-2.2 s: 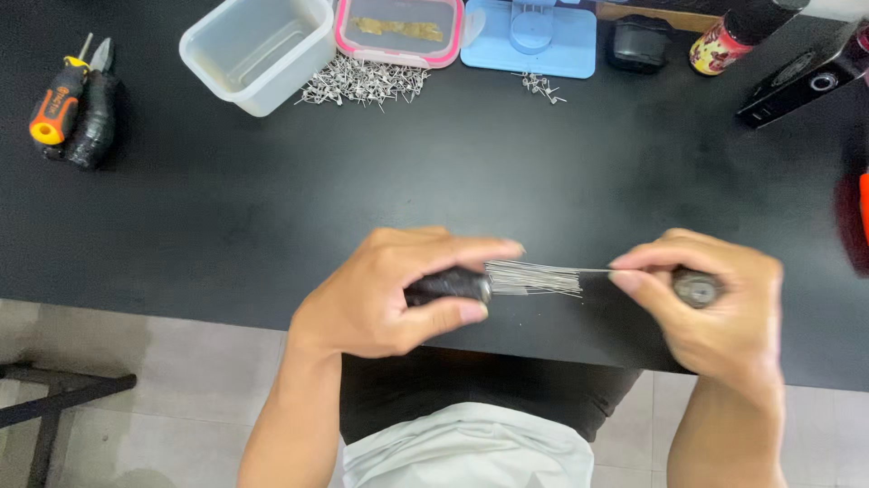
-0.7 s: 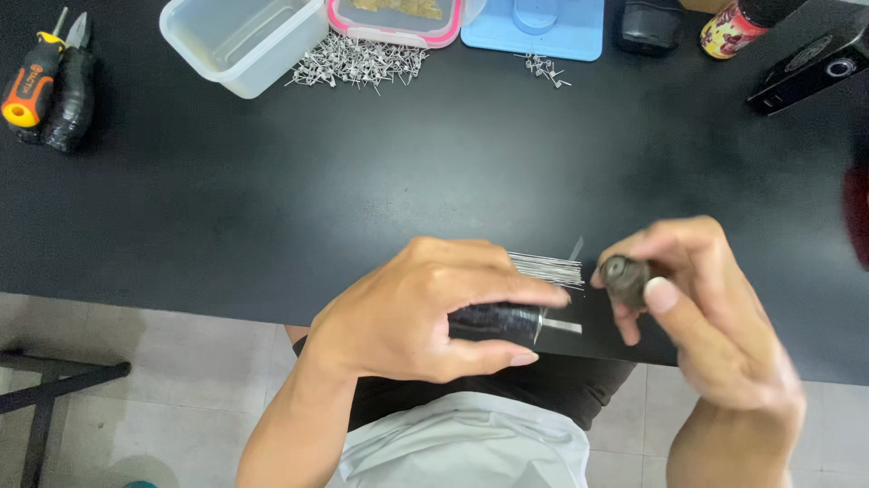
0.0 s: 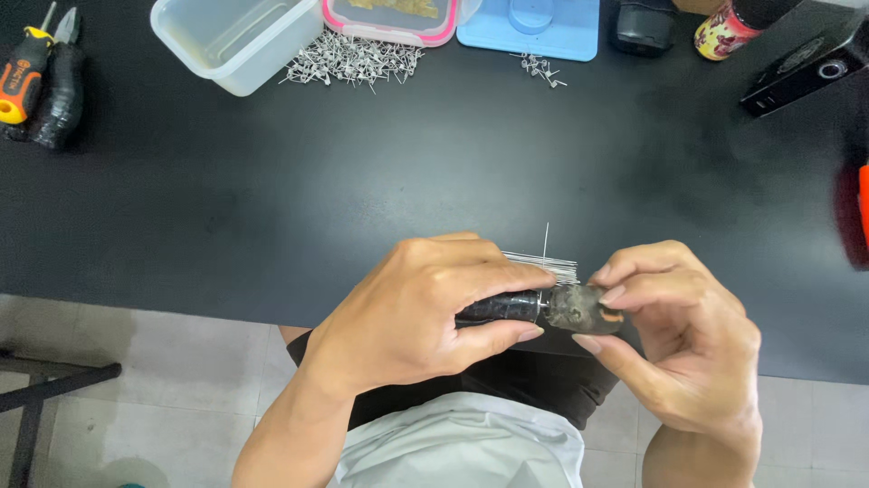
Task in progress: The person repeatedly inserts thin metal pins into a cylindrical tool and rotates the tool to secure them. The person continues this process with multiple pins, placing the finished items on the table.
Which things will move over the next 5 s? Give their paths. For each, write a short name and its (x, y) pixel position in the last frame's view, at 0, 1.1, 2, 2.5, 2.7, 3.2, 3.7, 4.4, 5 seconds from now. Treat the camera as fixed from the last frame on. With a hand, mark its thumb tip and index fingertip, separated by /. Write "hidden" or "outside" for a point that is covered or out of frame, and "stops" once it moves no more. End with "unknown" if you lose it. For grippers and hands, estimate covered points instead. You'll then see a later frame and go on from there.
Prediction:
black taped tool with metal rod: (502, 306) (533, 321) (528, 312) (526, 316) (512, 314) (502, 308) (464, 279) (418, 242) (481, 332)
gray cylindrical winding tool: (585, 309) (592, 314) (578, 297) (578, 306) (621, 307) (653, 273) (642, 276) (635, 290) (699, 310)
thin metal pin: (546, 253) (557, 354) (544, 308) (547, 308) (545, 307) (537, 305) (500, 275) hidden hidden
left hand: (534, 333)/(552, 281) (536, 341)/(571, 263) (522, 327)/(558, 274) (527, 340)/(551, 232) (540, 360)/(544, 249) (530, 324)/(527, 299) (490, 294)/(497, 266) (450, 261)/(460, 173) (510, 366)/(558, 305)
right hand: (581, 333)/(608, 310) (593, 351)/(593, 278) (629, 269)/(590, 330) (604, 307)/(604, 319) (610, 331)/(629, 280) (605, 250)/(617, 249) (596, 253)/(603, 259) (576, 266)/(574, 273) (607, 297)/(615, 302)

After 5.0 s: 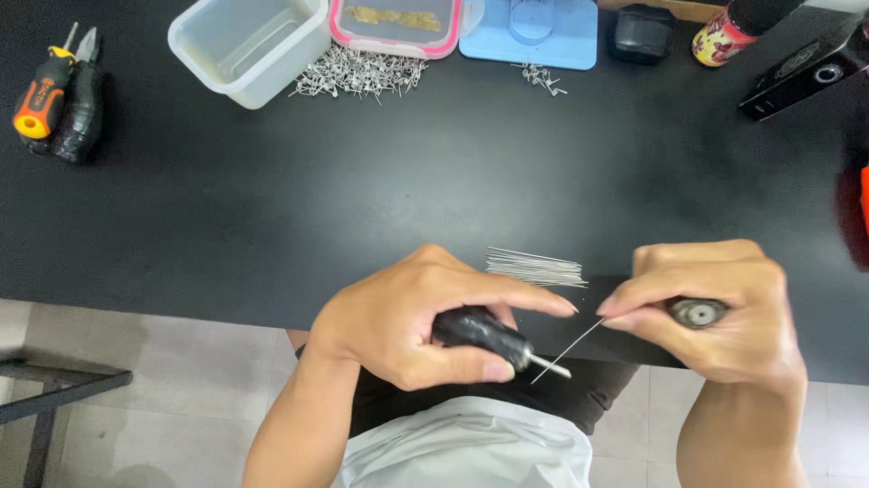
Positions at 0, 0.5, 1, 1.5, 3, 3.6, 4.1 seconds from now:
black taped tool with metal rod: (483, 335) (489, 339) (494, 327) (501, 307) (537, 310) (522, 307) (527, 316)
gray cylindrical winding tool: (697, 312) (669, 305) (616, 277) (594, 311) (582, 296) (577, 297) (578, 308)
thin metal pin: (568, 350) (554, 339) (549, 298) (550, 254) (551, 307) stops
left hand: (512, 367)/(558, 308) (515, 379)/(563, 323) (524, 359)/(555, 319) (534, 332)/(550, 280) (533, 322)/(573, 262) (535, 330)/(560, 266) (529, 340)/(555, 228)
right hand: (607, 300)/(615, 305) (589, 301)/(590, 306) (621, 297)/(616, 254) (581, 337)/(610, 314) (622, 277)/(586, 318) (586, 304)/(579, 297) (597, 290)/(611, 324)

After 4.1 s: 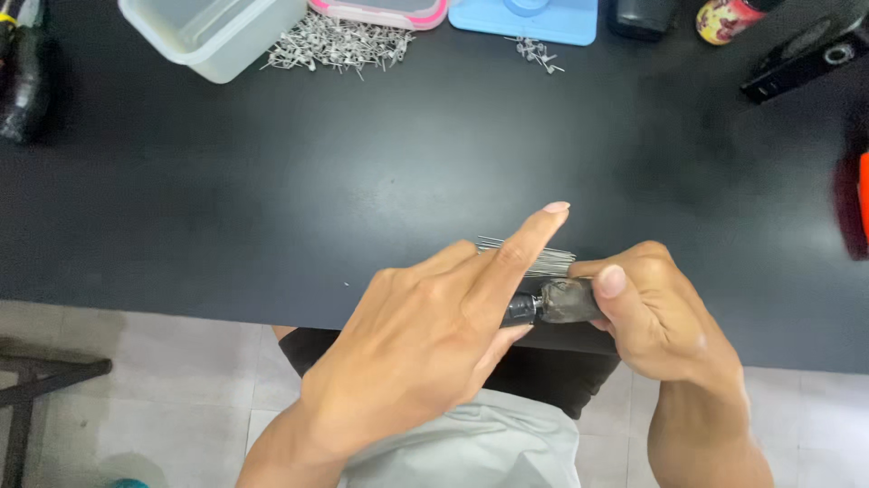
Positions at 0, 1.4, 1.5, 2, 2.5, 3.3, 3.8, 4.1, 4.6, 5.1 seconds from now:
black taped tool with metal rod: (517, 310) (357, 172) (350, 178) (405, 232) (474, 331) (484, 344) (495, 304) (496, 305) (512, 315) (518, 308)
gray cylindrical winding tool: (570, 300) (630, 267) (625, 274) (625, 278) (704, 305) (655, 297) (608, 305) (579, 303) (594, 315) (589, 305)
thin metal pin: (538, 305) (404, 107) (408, 96) (428, 34) stops
thin metal pin: hidden hidden hidden hidden (569, 337) (554, 332) (558, 242) (549, 238) (551, 312) (544, 309)
left hand: (519, 335)/(549, 215) (382, 196)/(383, 113) (366, 192)/(338, 69) (439, 246)/(451, 167) (505, 365)/(554, 304) (518, 380)/(558, 345) (535, 340)/(553, 276) (533, 331)/(550, 276) (541, 345)/(549, 281) (531, 334)/(582, 269)
right hand: (592, 282)/(604, 316) (574, 257)/(584, 231) (559, 274)/(578, 227) (566, 255)/(563, 260) (608, 297)/(616, 298) (585, 315)/(585, 289) (588, 334)/(634, 292) (577, 328)/(596, 312) (593, 330)/(606, 295) (647, 287)/(574, 320)

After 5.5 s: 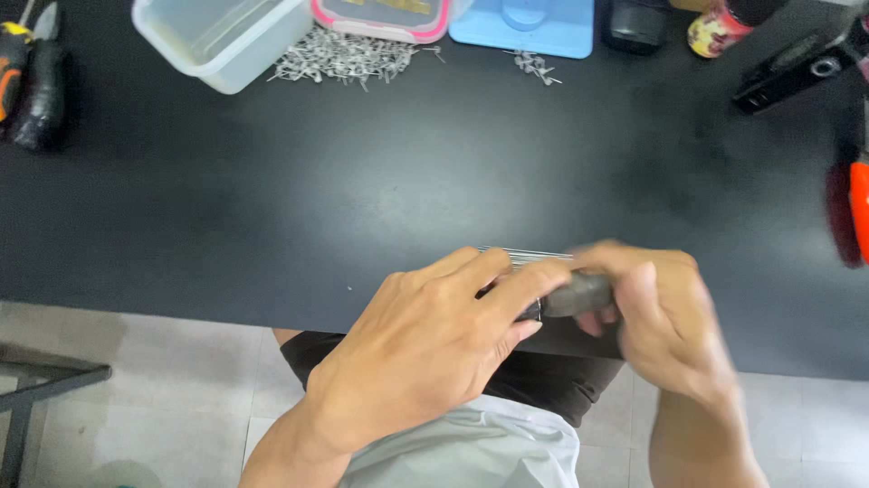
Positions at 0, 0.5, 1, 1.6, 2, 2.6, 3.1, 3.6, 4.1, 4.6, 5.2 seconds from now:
black taped tool with metal rod: (524, 309) (522, 313) (511, 306) (494, 312) (479, 294) (360, 195) (423, 244) (485, 335) (488, 344) stops
gray cylindrical winding tool: (577, 294) (579, 300) (567, 294) (654, 267) (646, 267) (622, 282) (637, 283) (684, 312) (661, 300) (652, 300) (643, 298)
thin metal pin: (540, 310) (546, 327) (534, 297) (533, 306) (520, 290) hidden hidden hidden hidden hidden hidden
thin metal pin: hidden hidden hidden hidden hidden hidden hidden (556, 358) (550, 347) (547, 344) (550, 337)
left hand: (522, 319)/(550, 277) (527, 330)/(544, 270) (527, 333)/(548, 243) (527, 341)/(537, 242) (505, 308)/(511, 284) (373, 209)/(337, 87) (453, 259)/(470, 192) (510, 370)/(565, 309) (514, 383)/(562, 338) (513, 387)/(553, 347) (513, 383)/(549, 350)
right hand: (632, 280)/(593, 287) (581, 333)/(579, 262) (570, 293)/(585, 297) (611, 268)/(627, 238) (600, 242)/(602, 239) (556, 289)/(577, 237) (581, 262)/(579, 271) (602, 318)/(604, 318) (583, 309)/(583, 309) (576, 308)/(579, 311) (577, 323)/(581, 293)

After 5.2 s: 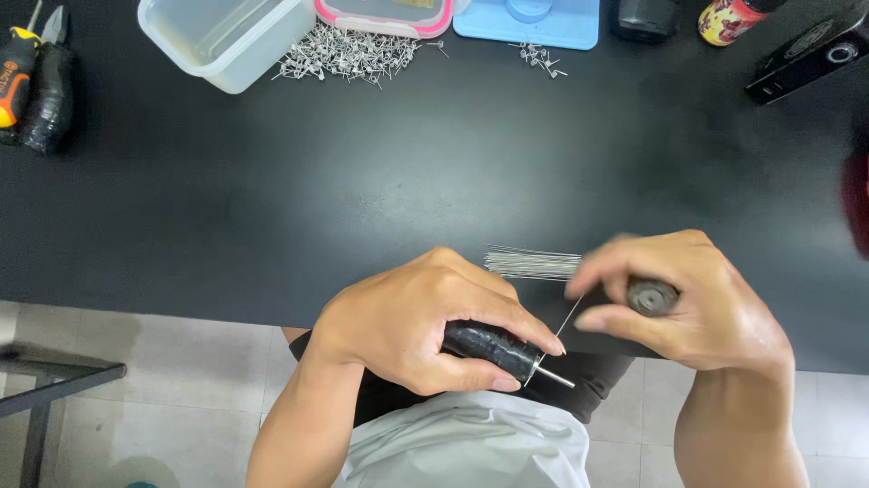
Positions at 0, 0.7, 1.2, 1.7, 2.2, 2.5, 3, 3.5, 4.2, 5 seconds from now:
black taped tool with metal rod: (493, 347) (506, 304) (517, 317) (526, 310) (533, 308) (533, 307) (534, 317) (514, 318) (489, 297) (375, 202)
gray cylindrical winding tool: (652, 296) (596, 307) (594, 317) (593, 305) (588, 295) (589, 290) (595, 309) (622, 309) (661, 266) (623, 284)
thin metal pin: (557, 336) (555, 245) (553, 318) (555, 324) (556, 331) (552, 317) (556, 321) (550, 312) (531, 293) hidden
left hand: (520, 383)/(556, 349) (542, 332)/(554, 278) (548, 347)/(554, 288) (538, 336)/(587, 268) (537, 325)/(558, 277) (531, 319)/(552, 274) (536, 336)/(549, 276) (543, 362)/(554, 239) (520, 315)/(523, 288) (393, 204)/(377, 144)
right hand: (584, 321)/(588, 291) (589, 332)/(616, 313) (601, 343)/(611, 299) (644, 292)/(601, 331) (605, 305)/(582, 263) (622, 308)/(616, 290) (578, 341)/(577, 279) (596, 335)/(623, 280) (612, 241)/(628, 250) (556, 289)/(568, 245)

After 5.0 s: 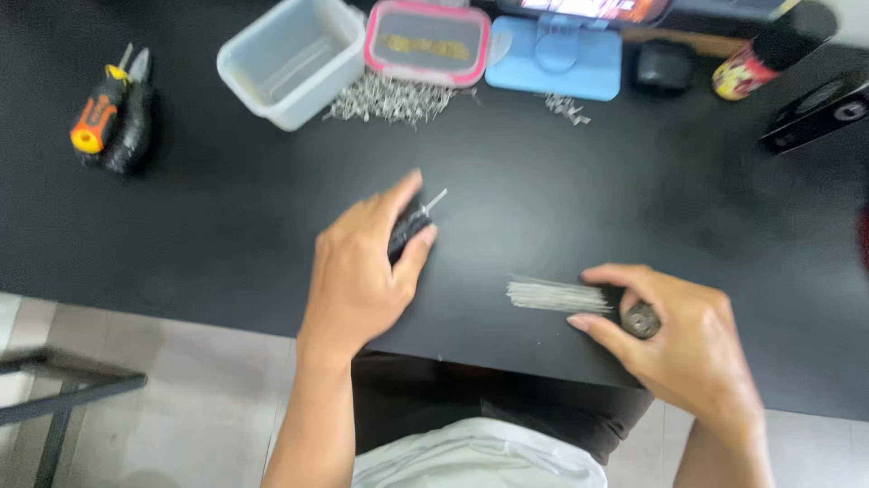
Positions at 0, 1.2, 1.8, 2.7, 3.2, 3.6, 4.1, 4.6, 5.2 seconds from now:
black taped tool with metal rod: (409, 230) (403, 241) (402, 243) (561, 347) (450, 270) (464, 263) (501, 334) (514, 359) (515, 366)
gray cylindrical winding tool: (641, 319) (620, 303) (618, 306) (612, 361) (647, 313) (647, 321) (741, 321) (699, 328) (693, 329)
bundle of straight metal pins: (557, 296) (543, 274) (539, 279) (559, 280) (550, 285) stops
thin metal pin: hidden hidden hidden hidden hidden hidden (594, 332) (582, 364) (580, 364)
left hand: (425, 232)/(414, 178) (431, 240)/(429, 211) (431, 240)/(430, 218) (596, 360)/(596, 341) (482, 272)/(487, 252) (502, 265)/(503, 239) (524, 362)/(561, 312) (541, 399)/(591, 348) (542, 408)/(584, 370)
right hand: (575, 320)/(588, 278) (573, 284)/(574, 288) (572, 287)/(574, 292) (578, 339)/(623, 255) (582, 310)/(600, 266) (593, 296)/(590, 301) (643, 305)/(656, 315) (617, 329)/(622, 333) (613, 329)/(618, 333)

